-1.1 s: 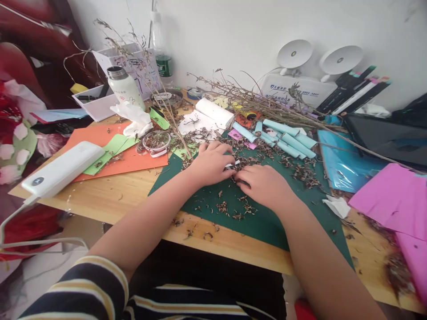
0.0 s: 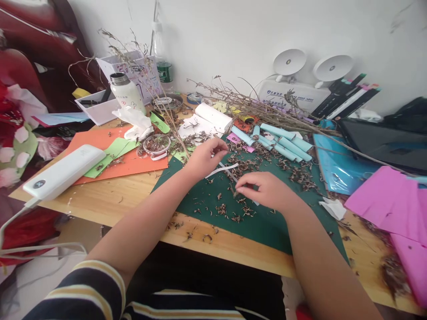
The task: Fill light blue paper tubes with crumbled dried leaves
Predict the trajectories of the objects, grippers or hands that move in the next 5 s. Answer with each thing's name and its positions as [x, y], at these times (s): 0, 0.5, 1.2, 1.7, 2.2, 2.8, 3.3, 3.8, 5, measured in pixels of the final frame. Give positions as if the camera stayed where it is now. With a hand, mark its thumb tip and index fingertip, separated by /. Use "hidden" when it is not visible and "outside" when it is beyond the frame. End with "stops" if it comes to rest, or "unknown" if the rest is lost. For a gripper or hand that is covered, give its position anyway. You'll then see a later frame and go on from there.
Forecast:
left hand: [223, 152]/[226, 150] [236, 183]/[222, 186] [226, 196]/[219, 190] [236, 176]/[232, 182] [197, 128]/[196, 134] [205, 136]/[206, 133] [226, 155]/[226, 154] [228, 158]/[226, 160] [242, 172]/[230, 177]
right hand: [240, 188]/[237, 192] [242, 183]/[240, 183] [242, 190]/[239, 195] [243, 184]/[237, 178] [245, 179]/[243, 186] [247, 170]/[244, 166] [250, 168]/[245, 165] [249, 174]/[248, 178] [244, 171]/[243, 174]

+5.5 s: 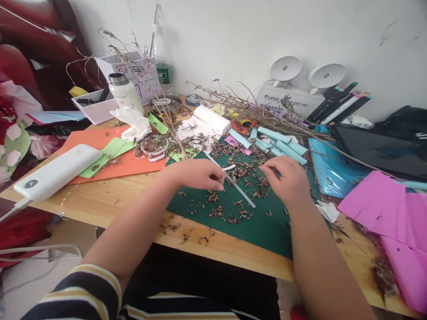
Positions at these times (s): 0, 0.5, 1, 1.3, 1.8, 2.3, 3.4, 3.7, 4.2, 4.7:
short white paper strip: [228, 168] [228, 168] [228, 168] [228, 168] [228, 168] [228, 168] [228, 168] [228, 168] [226, 168] [218, 148]
crumbled dried leaves: [231, 196] [230, 199] [230, 196] [231, 196] [230, 195] [230, 198] [225, 201] [229, 195] [227, 197] [222, 198]
left hand: [224, 187]/[216, 190] [231, 184]/[221, 184] [201, 142]/[202, 127] [209, 145]/[209, 137] [227, 160]/[226, 160] [239, 179]/[242, 159] [218, 195]/[216, 192] [229, 173]/[223, 174] [226, 174]/[224, 166] [210, 150]/[206, 154]
right hand: [262, 167]/[261, 172] [234, 180]/[233, 185] [252, 168]/[249, 161] [249, 171]/[244, 171] [258, 168]/[254, 160] [252, 168]/[249, 162] [233, 185]/[232, 187] [281, 173]/[276, 169] [261, 176]/[260, 173] [226, 189]/[224, 195]

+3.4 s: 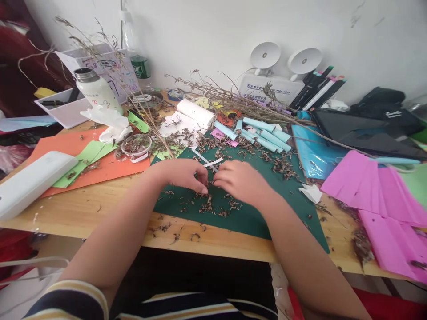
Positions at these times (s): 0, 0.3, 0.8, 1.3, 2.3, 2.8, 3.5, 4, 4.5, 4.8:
short white paper strip: [212, 163] [212, 163] [211, 163] [201, 143] [163, 119] hidden hidden hidden hidden hidden
long translucent pale strip: [202, 158] [202, 158] [202, 158] [202, 158] [216, 173] [223, 161] [222, 145] [252, 131] [265, 123] [272, 136]
crumbled dried leaves: [213, 196] [218, 189] [216, 191] [210, 194] [208, 192] [208, 192] [208, 192] [206, 183] [212, 185] [211, 186]
left hand: [205, 191]/[203, 189] [213, 167]/[209, 169] [212, 169]/[210, 161] [194, 146]/[191, 151] [161, 130]/[163, 127] [178, 132]/[176, 117] [227, 158]/[225, 142] [220, 148]/[216, 145] [233, 165]/[224, 151] [221, 178]/[215, 161]
right hand: [219, 179]/[219, 181] [265, 162]/[261, 159] [246, 167]/[246, 164] [212, 184]/[211, 190] [228, 179]/[239, 186] [248, 167]/[250, 169] [246, 153]/[240, 160] [275, 145]/[271, 147] [284, 140]/[280, 136] [292, 147]/[286, 146]

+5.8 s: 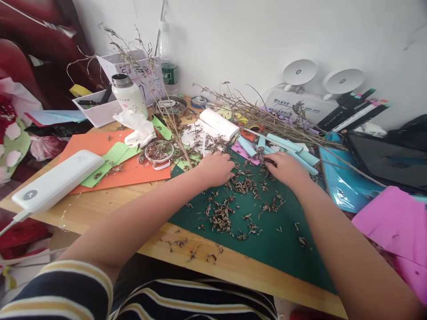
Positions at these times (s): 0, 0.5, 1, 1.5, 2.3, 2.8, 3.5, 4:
left hand: [235, 174]/[232, 169] [236, 177]/[239, 168] [231, 175]/[239, 173] [240, 198]/[234, 184] [230, 174]/[220, 179] [223, 170]/[226, 172] [232, 185]/[221, 186] [254, 175]/[250, 165]
right hand: [268, 163]/[264, 159] [255, 179]/[251, 181] [273, 176]/[270, 176] [269, 189]/[272, 193] [250, 180]/[243, 173] [278, 177]/[266, 168] [261, 174]/[258, 170] [311, 192]/[295, 188]

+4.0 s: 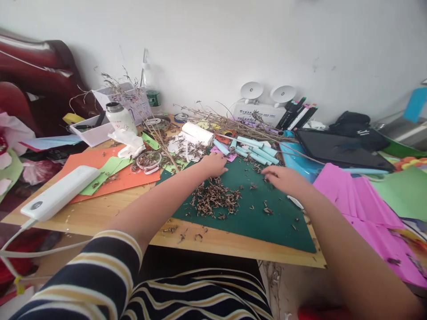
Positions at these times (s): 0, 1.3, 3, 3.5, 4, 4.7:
left hand: [228, 169]/[225, 162] [218, 180]/[221, 181] unknown
right hand: [268, 174]/[260, 174] [262, 184]/[265, 184] unknown

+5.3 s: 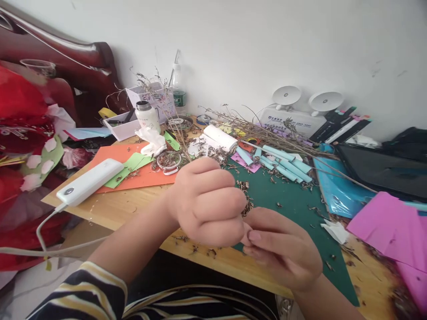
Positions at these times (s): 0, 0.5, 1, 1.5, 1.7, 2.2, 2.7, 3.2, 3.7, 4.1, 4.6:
left hand: [247, 222]/[222, 222] [240, 222]/[216, 216] [238, 226]/[211, 214] [238, 223]/[217, 209] [238, 230]/[221, 203] [239, 217]/[226, 198] [232, 236]/[225, 198] [233, 235]/[223, 198] [237, 230]/[221, 201] [239, 209]/[228, 211] [238, 214]/[220, 217]
right hand: [251, 246]/[249, 240] [238, 244]/[242, 232] [233, 243]/[229, 228] [233, 238]/[227, 224] [228, 235]/[225, 221] [225, 234]/[222, 220] [226, 231]/[224, 222] [227, 230]/[227, 224] [230, 228]/[229, 219] [242, 225]/[237, 213] [238, 227]/[240, 225]

